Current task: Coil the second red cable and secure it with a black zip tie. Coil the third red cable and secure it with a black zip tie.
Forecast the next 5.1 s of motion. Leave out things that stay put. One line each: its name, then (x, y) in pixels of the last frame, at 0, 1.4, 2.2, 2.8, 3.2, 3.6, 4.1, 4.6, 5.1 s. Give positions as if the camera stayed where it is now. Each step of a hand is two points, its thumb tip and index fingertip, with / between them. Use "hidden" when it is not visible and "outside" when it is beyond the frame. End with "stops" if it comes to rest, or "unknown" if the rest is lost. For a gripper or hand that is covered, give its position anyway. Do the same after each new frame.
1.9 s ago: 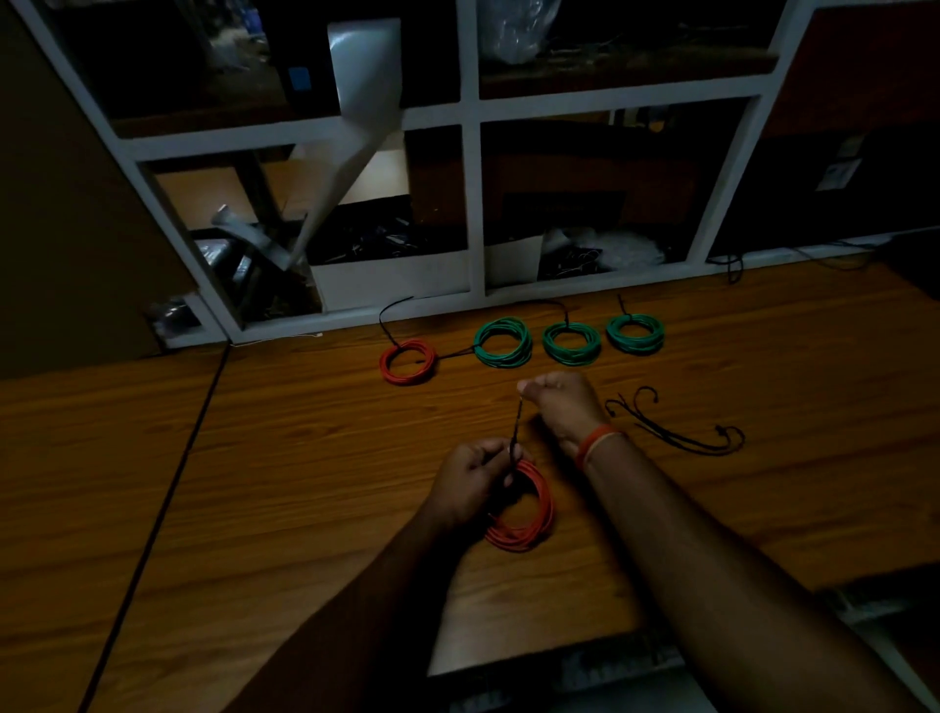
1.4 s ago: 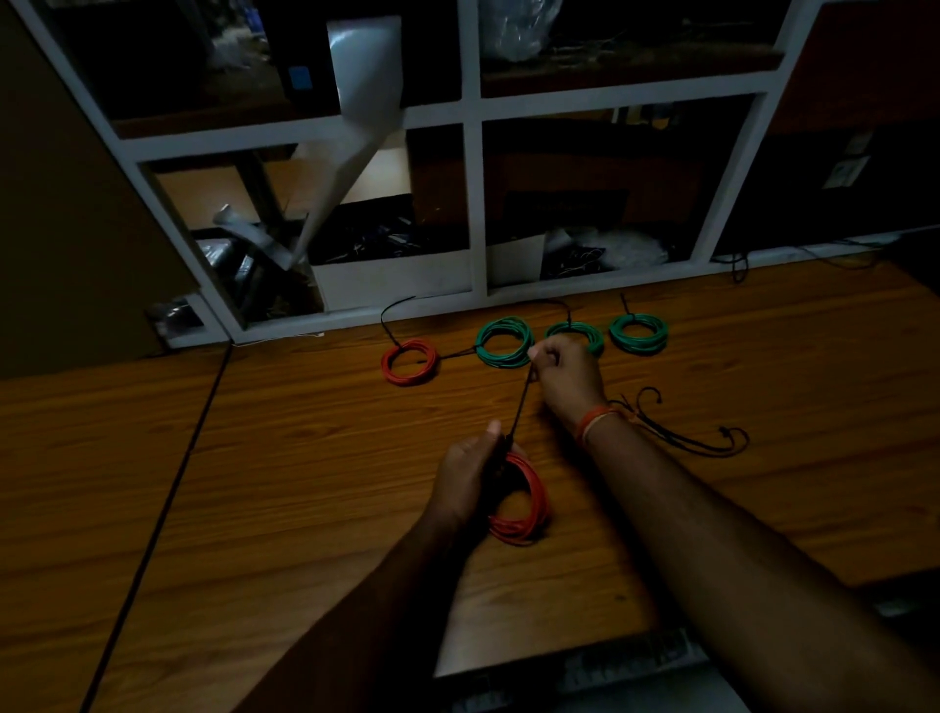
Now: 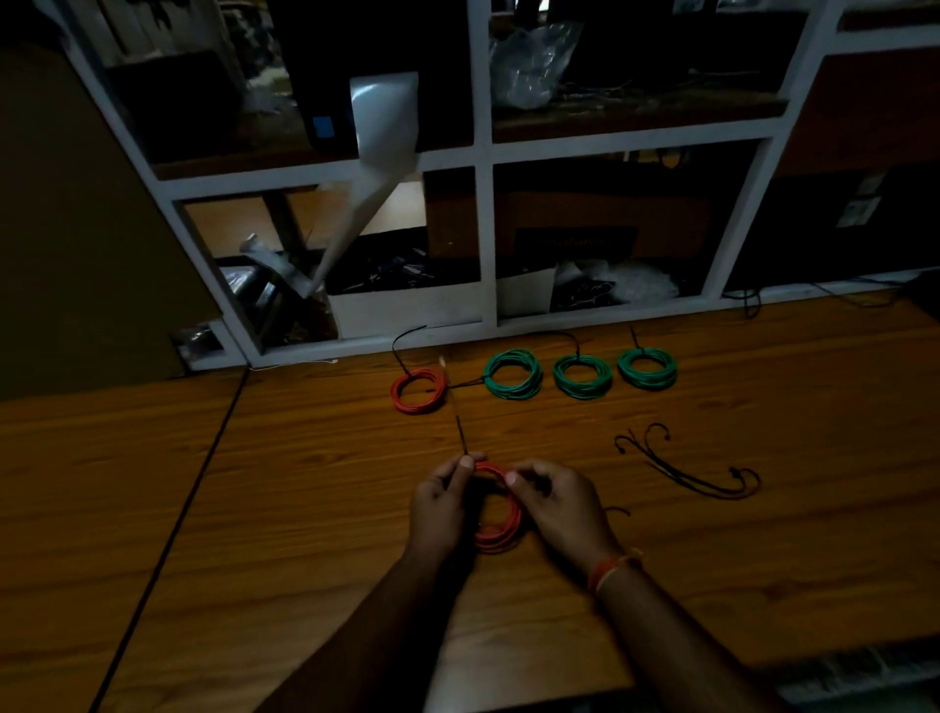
coiled red cable: (493, 509) (372, 409) (400, 395) stops
black zip tie: (461, 437) (302, 356) hidden hidden hidden hidden hidden hidden (178, 395)
long red cable: hidden hidden outside outside outside outside outside outside (35, 567)
left hand: (474, 463)/(485, 461) (336, 410)/(326, 386) outside outside outside outside outside outside outside
right hand: (510, 474)/(504, 472) (367, 408)/(375, 395) outside outside outside outside outside outside (40, 481)/(20, 487)

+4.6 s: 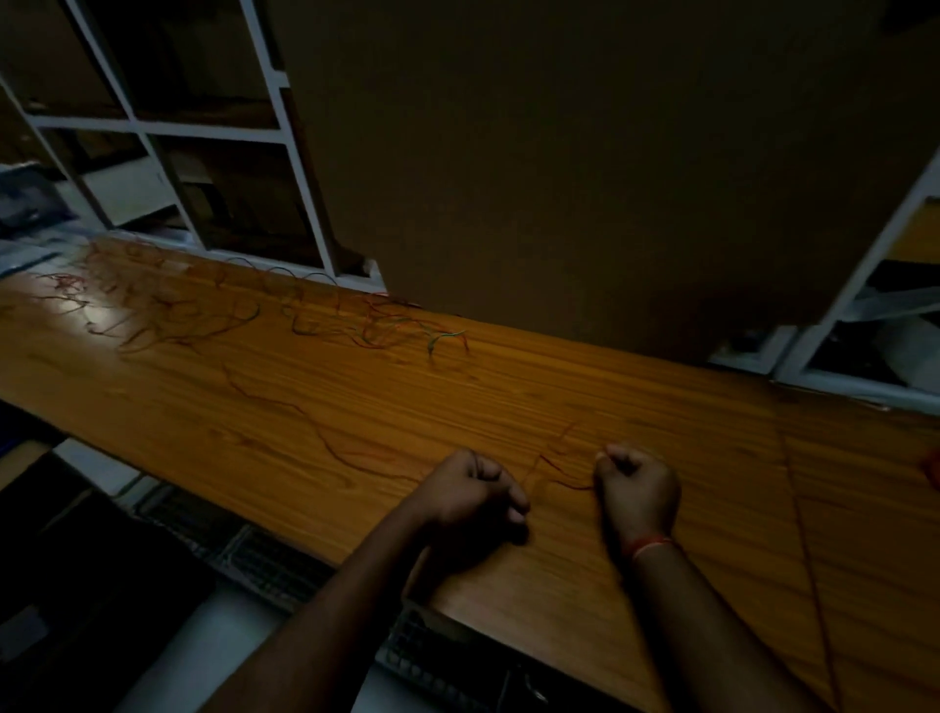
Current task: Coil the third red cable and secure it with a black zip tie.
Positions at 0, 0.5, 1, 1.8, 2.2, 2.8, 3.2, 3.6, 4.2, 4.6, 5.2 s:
long red cable: (529, 478) (597, 505) (512, 557) (359, 529) (351, 509) (375, 514) (456, 614) (482, 453) (488, 420) (458, 401) (534, 440)
left hand: (502, 492)/(513, 509) (669, 541)/(697, 544) (470, 459)/(490, 457) (278, 427)/(262, 414) (275, 443)/(270, 434) (340, 476)/(341, 495) (457, 635)/(462, 663) (434, 523)/(441, 530) (465, 422)/(470, 441) (362, 342)/(376, 356) (508, 409)/(523, 424)
right hand: (601, 455)/(605, 450) (748, 460)/(739, 461) (683, 431)/(671, 427) (503, 414)/(494, 415) (428, 402)/(420, 404) (449, 429)/(441, 436) (498, 464)/(490, 473) (532, 458)/(525, 470) (503, 416)/(493, 427) (483, 496)/(484, 494) (551, 462)/(544, 466)

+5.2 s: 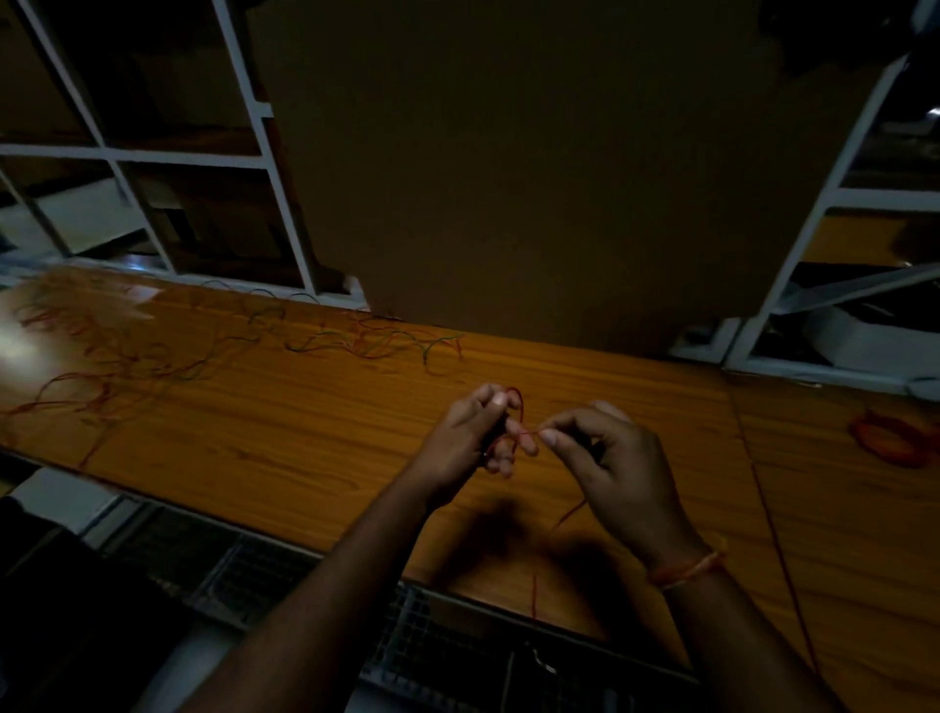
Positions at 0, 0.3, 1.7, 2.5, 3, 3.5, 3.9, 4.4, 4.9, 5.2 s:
long red cable: (521, 429) (581, 448) (779, 419) (754, 445) (762, 445) (745, 450) (733, 454) (585, 384) (682, 446) (643, 442)
left hand: (503, 394)/(516, 408) (563, 411)/(581, 429) (752, 378)/(801, 399) unknown
right hand: (546, 432)/(540, 436) (602, 420)/(604, 414) (795, 360)/(768, 383) (773, 380)/(728, 401) (776, 380)/(746, 401) unknown

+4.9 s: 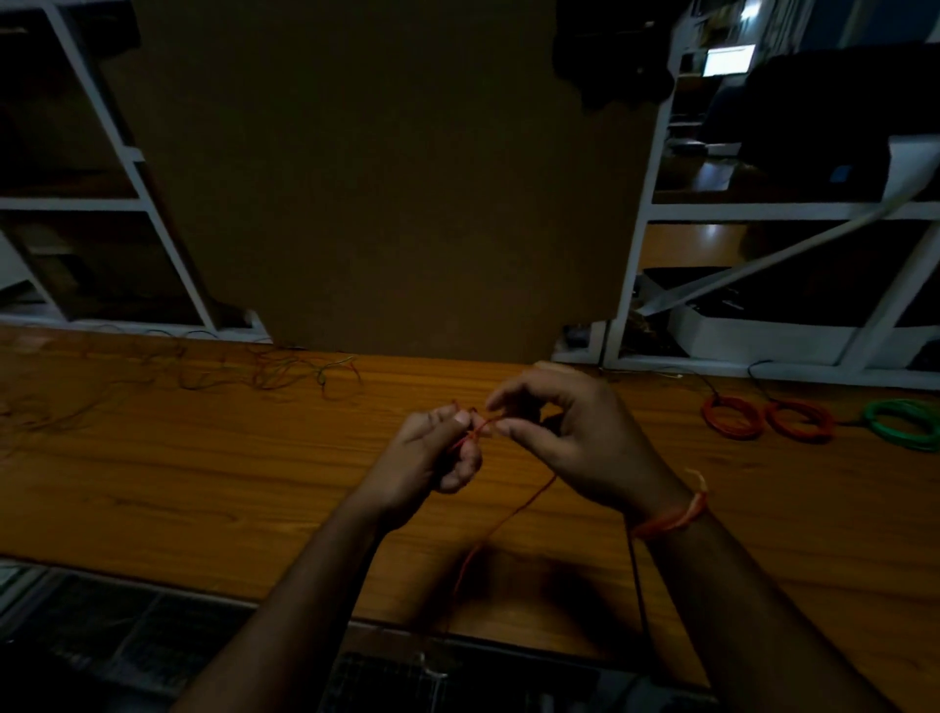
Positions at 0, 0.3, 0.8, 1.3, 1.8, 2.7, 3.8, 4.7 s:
long red cable: (476, 438) (446, 439) (346, 428) (417, 446) (462, 434) (505, 515) (836, 636) (783, 631)
left hand: (466, 414)/(481, 437) (427, 408)/(430, 428) (306, 404)/(310, 414) (379, 422)/(389, 430) (426, 414)/(437, 419) (473, 482)/(482, 493) (755, 540)/(783, 548) (756, 567)/(789, 618)
right hand: (499, 423)/(488, 406) (518, 405)/(503, 389) (545, 506)/(549, 524) (630, 498)/(625, 511) (641, 488)/(634, 508) (711, 636)/(708, 632) outside (811, 551)/(737, 549)

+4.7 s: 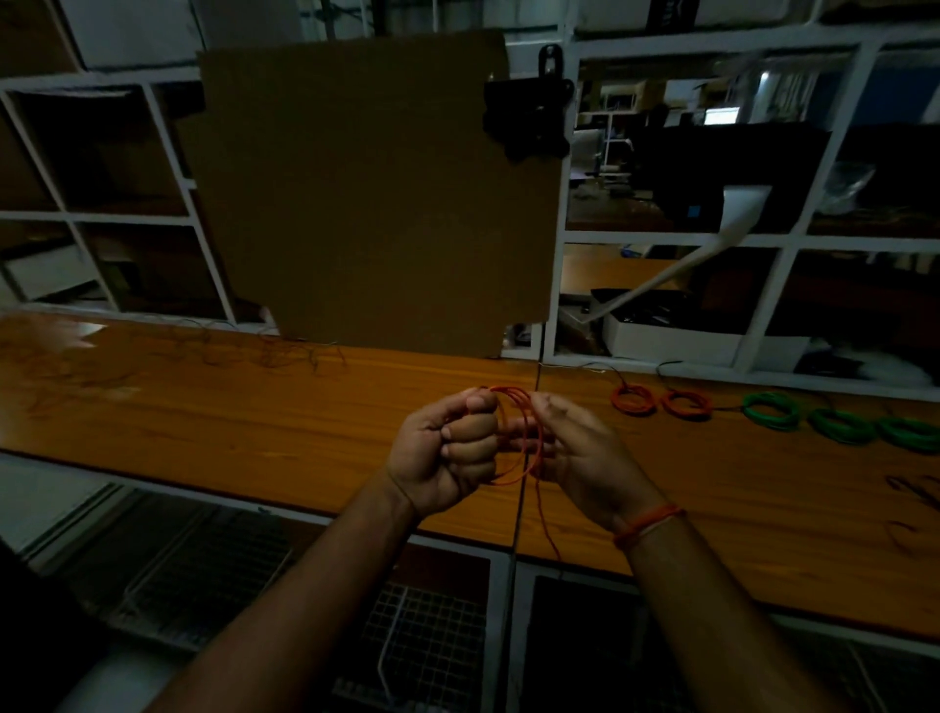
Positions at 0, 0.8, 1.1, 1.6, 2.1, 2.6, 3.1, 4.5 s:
long red cable: (511, 434) (518, 426) (515, 427) (490, 433) (425, 434) (333, 382) (385, 405) (371, 385)
left hand: (492, 393)/(492, 407) (493, 407)/(544, 402) (509, 437)/(541, 402) (479, 421)/(513, 415) (401, 402)/(426, 422) (314, 360)/(317, 356) (379, 379)/(396, 390) (350, 365)/(353, 361)
right hand: (535, 396)/(510, 406) (531, 381)/(516, 396) (517, 383)/(509, 396) (495, 392)/(486, 405) (436, 395)/(429, 404) (447, 471)/(439, 462) (423, 425)/(407, 419) (461, 449)/(465, 445)

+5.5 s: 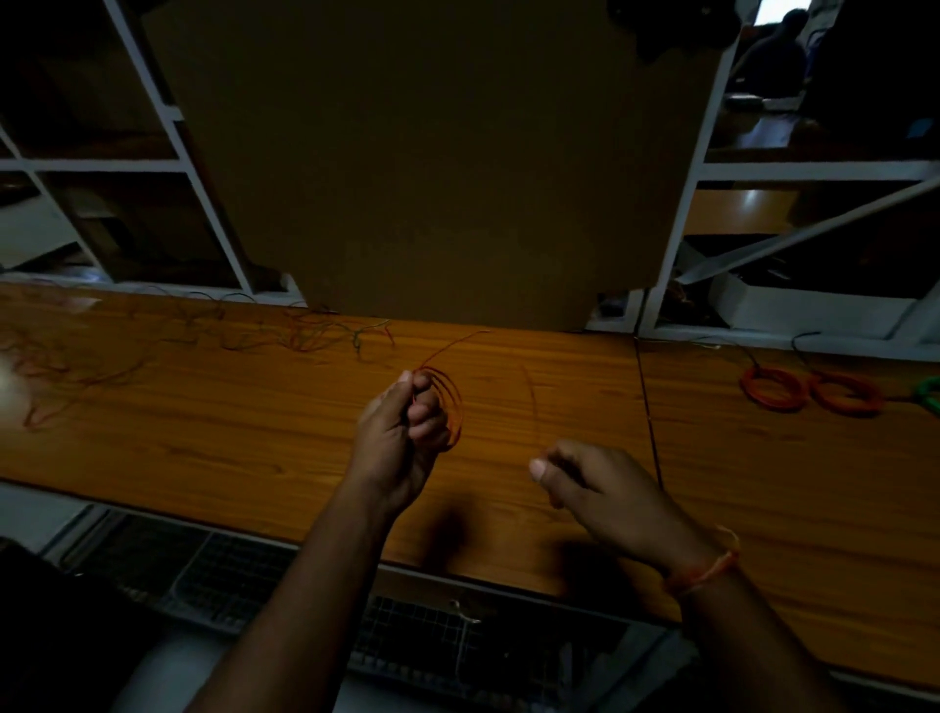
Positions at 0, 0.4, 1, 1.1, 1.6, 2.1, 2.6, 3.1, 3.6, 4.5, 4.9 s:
long red cable: (438, 407) (479, 411) (427, 387) (441, 406) (506, 433) (514, 427) (530, 441) (486, 417) (440, 368) (505, 449) (514, 447)
left hand: (413, 372)/(426, 384) (449, 371)/(455, 381) (396, 344)/(416, 354) (435, 359)/(458, 376) (491, 399)/(509, 423) (490, 382)/(499, 401) (511, 401)/(516, 425) (460, 387)/(478, 384) (403, 339)/(415, 335) (494, 413)/(512, 438) (493, 400)/(499, 425)
right hand: (532, 462)/(535, 477) (497, 397)/(489, 372) (519, 507)/(493, 506) (495, 495)/(497, 506) (525, 390)/(513, 383) (527, 398)/(503, 392) (553, 389)/(540, 426) (552, 490)/(561, 449) (525, 545)/(527, 536) (535, 383)/(529, 389) (532, 400)/(512, 406)

